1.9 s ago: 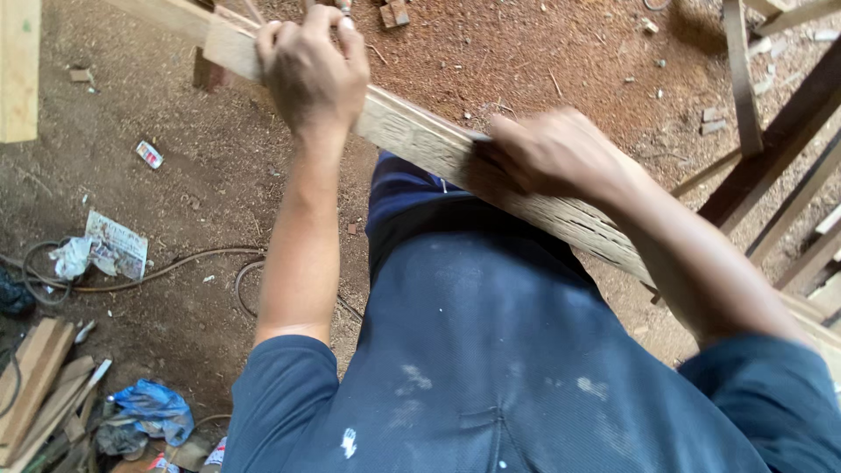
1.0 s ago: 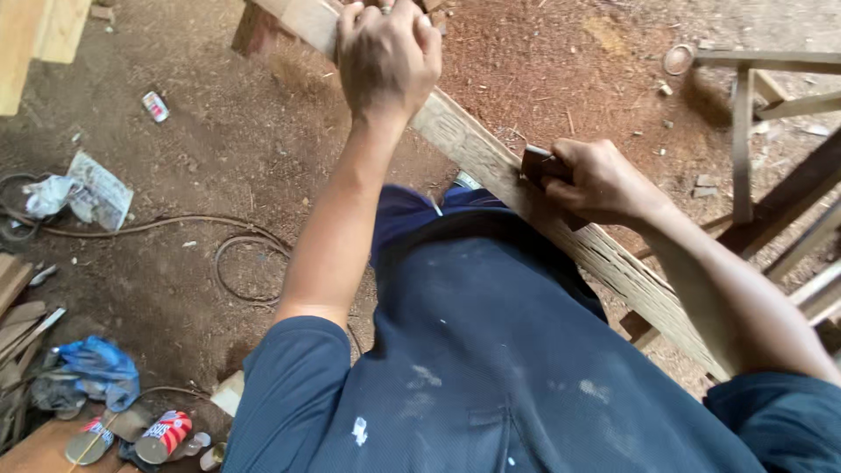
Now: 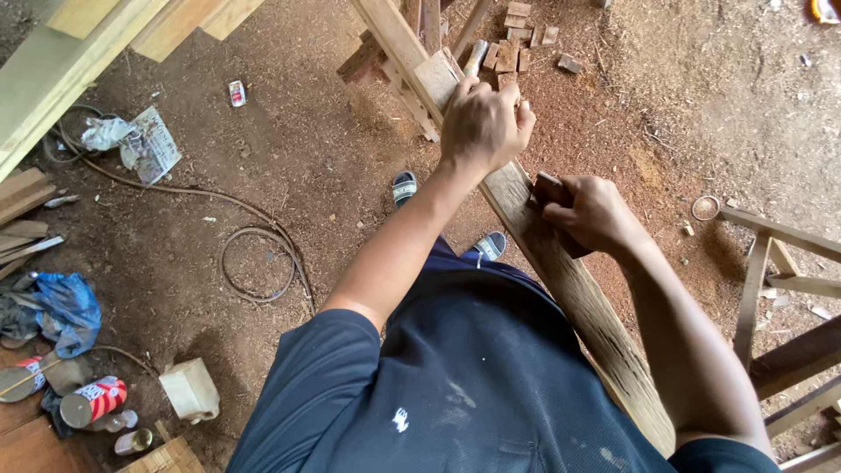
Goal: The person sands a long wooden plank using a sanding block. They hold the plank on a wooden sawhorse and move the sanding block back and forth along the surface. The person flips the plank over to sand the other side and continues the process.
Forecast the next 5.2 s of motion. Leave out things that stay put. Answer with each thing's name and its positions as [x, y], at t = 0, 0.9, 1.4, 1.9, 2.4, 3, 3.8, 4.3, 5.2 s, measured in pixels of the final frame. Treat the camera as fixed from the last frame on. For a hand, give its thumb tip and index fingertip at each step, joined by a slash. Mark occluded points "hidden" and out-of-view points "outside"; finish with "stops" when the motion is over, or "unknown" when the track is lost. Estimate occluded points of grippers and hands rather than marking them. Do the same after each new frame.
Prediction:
dark brown sanding block: [560, 210] [550, 188] [510, 171] [603, 299] [470, 125] [596, 280] [615, 300] [640, 244] [729, 449]
pale plank with cracked edge: [631, 374] [619, 350] [621, 356] [608, 334] [585, 338] [611, 330] [645, 375] [644, 370] [640, 369]
left hand: [522, 99]/[512, 111] [504, 82]/[499, 49] [480, 74]/[483, 77] [481, 69]/[478, 87] [460, 52]/[459, 60] [495, 64]/[479, 72] [556, 168]/[542, 168] [571, 148]/[547, 160] [557, 302]/[556, 241]
right hand: [552, 211]/[551, 205] [529, 190]/[528, 178] [505, 179]/[513, 167] [588, 297]/[590, 295] [448, 127]/[459, 120] [588, 288]/[585, 273] [603, 302]/[607, 296] [638, 245]/[641, 224] [743, 428]/[752, 422]

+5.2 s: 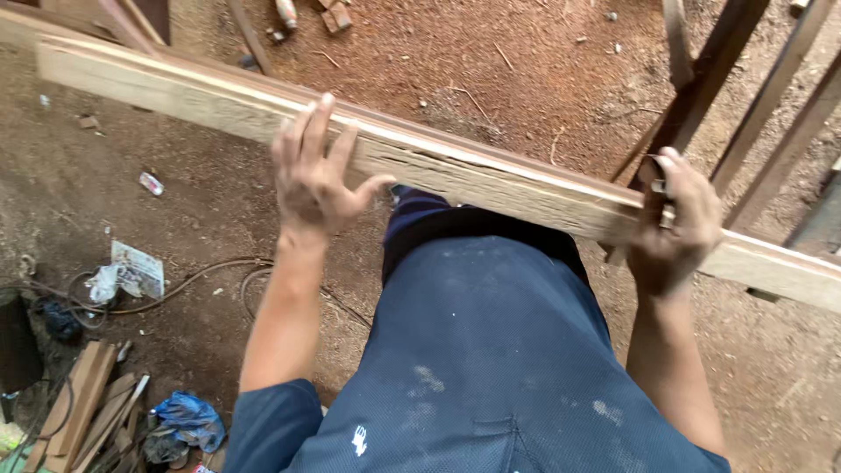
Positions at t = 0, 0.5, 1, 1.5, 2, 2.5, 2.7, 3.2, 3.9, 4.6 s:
dark brown sanding block: [654, 204] [432, 181] [648, 228] [728, 239] [727, 253] [765, 250] [696, 250] [763, 249] [724, 249] [727, 269]
pale plank with cracked edge: [513, 191] [509, 186] [554, 186] [548, 192] [432, 158] [446, 145] stops
left hand: [394, 185]/[357, 130] [366, 180]/[356, 115] [387, 169]/[396, 100] [397, 169]/[414, 120] [461, 201]/[494, 154] [463, 186]/[510, 149] [464, 185]/[512, 146] [462, 184]/[509, 148] [461, 187]/[508, 151] [459, 184]/[503, 150]
right hand: [658, 174]/[662, 161] [426, 187]/[415, 165] [636, 209]/[635, 185] [725, 218]/[712, 217] [717, 221]/[716, 233] [785, 246]/[775, 259] [693, 214]/[691, 224] [784, 246]/[770, 254] [725, 215]/[711, 210] [753, 229]/[750, 215]

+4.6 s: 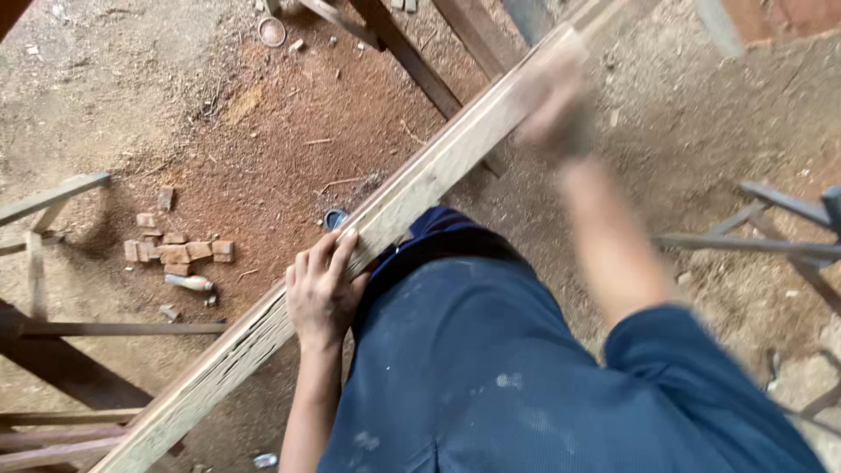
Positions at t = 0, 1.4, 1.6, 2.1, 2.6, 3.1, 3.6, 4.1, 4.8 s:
dark brown sanding block: [541, 102] [540, 112] [470, 207] [417, 298] [303, 432] outside [1, 414] [315, 267] [534, 358]
pale plank with cracked edge: [322, 273] [368, 240] [379, 258] [360, 329] outside outside outside outside hidden
left hand: [367, 276]/[353, 234] [365, 291]/[320, 305] [385, 288]/[341, 309] [387, 384]/[347, 383] outside outside outside outside [305, 361]/[267, 368]
right hand: [515, 70]/[503, 66] [510, 114]/[497, 103] [458, 200]/[435, 194] [372, 283]/[391, 296] [224, 449]/[258, 439] outside outside/[20, 414] [267, 255]/[277, 241] [523, 334]/[531, 335]

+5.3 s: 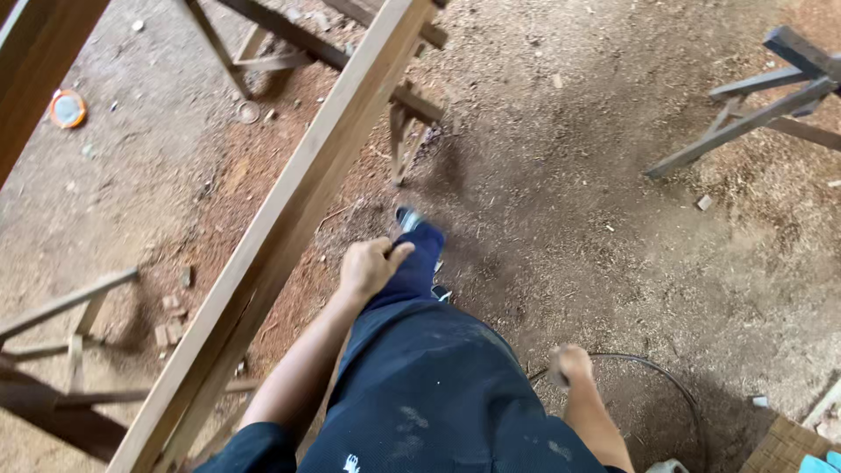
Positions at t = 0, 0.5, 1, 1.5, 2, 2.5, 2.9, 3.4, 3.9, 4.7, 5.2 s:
dark brown sanding block: [561, 371] [593, 239] [579, 62] outside outside outside outside outside outside outside outside
left hand: [409, 249]/[384, 260] [524, 80]/[537, 103] outside outside outside outside [516, 2]/[512, 18] outside [461, 23]/[429, 44] [378, 83]/[362, 106] [367, 142]/[340, 151]
right hand: [551, 361]/[555, 367] [598, 208]/[581, 229] [584, 25]/[580, 34] outside outside outside outside outside outside outside outside

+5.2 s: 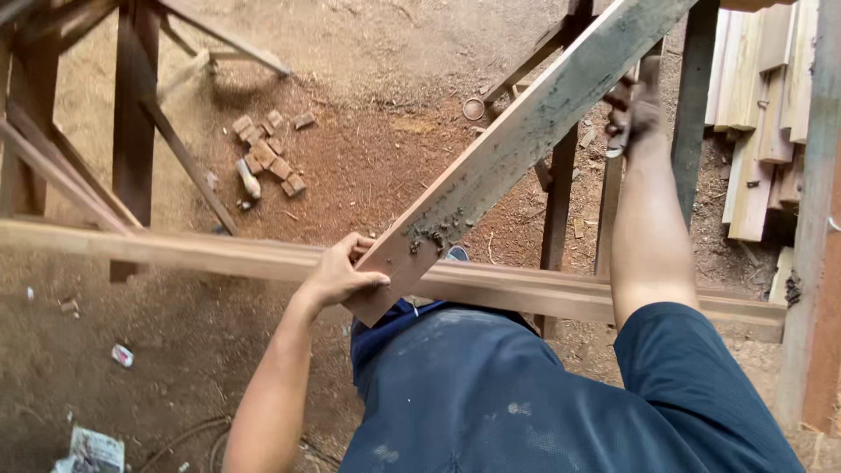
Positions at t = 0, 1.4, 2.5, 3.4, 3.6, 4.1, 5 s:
dark brown sanding block: [620, 125] [511, 286] [547, 238] [568, 240] [567, 240] [575, 222] [489, 199]
reddish plank with grey-green stains: [598, 66] [546, 227] [509, 225] [536, 223] [531, 221] [532, 221] [541, 188]
left hand: [387, 282]/[375, 246] [336, 231]/[344, 168] [389, 229]/[343, 178] [458, 259]/[444, 204] [381, 194]/[317, 172] [368, 243]/[347, 253] [318, 144]/[305, 147]
right hand: [655, 66]/[616, 80] [546, 247]/[522, 269] [531, 213]/[547, 210] [586, 199]/[557, 194] [583, 205]/[558, 194] [583, 207]/[569, 167] [422, 182]/[421, 166]

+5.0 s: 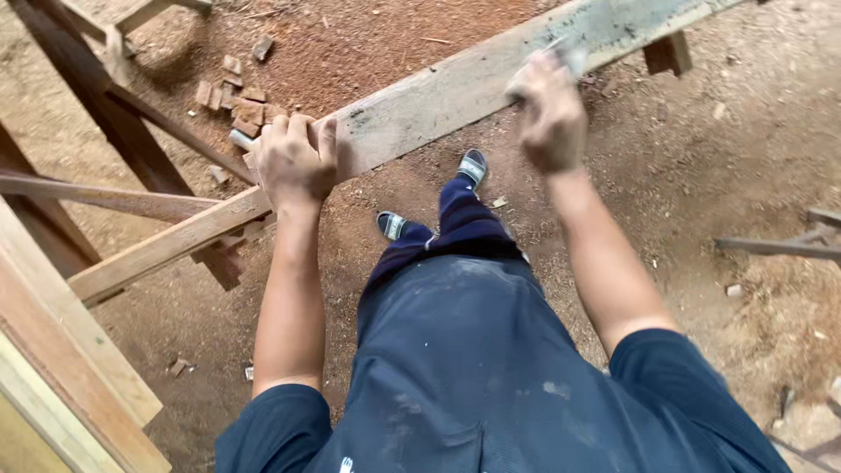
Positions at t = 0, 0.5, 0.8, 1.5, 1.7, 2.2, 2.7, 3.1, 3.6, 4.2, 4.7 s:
dark brown sanding block: [545, 72] [552, 65] [445, 113] [395, 129] [468, 94] [573, 49] [556, 68] [589, 62] [672, 32] [514, 38] [450, 117]
reddish plank with grey-green stains: [591, 29] [575, 38] [582, 31] [603, 31] [615, 28] [616, 29] [599, 39] [604, 43] [615, 30] [604, 32] [533, 75]
left hand: [331, 121]/[313, 134] [317, 117]/[310, 124] [309, 123]/[308, 113] [287, 115]/[283, 99] [288, 116]/[287, 99] [291, 124]/[292, 116] [302, 124]/[298, 132] [374, 115]/[362, 88] [366, 106]/[361, 91] [353, 104]/[342, 111] [416, 101]/[389, 74]
right hand: [462, 97]/[451, 81] [476, 83]/[469, 66] [427, 112]/[417, 99] [387, 134]/[377, 123] [414, 112]/[405, 101] [484, 74]/[475, 63] [515, 68]/[507, 56] [525, 64]/[515, 56] [532, 60]/[522, 51] [495, 72]/[484, 66] [477, 104]/[466, 99]

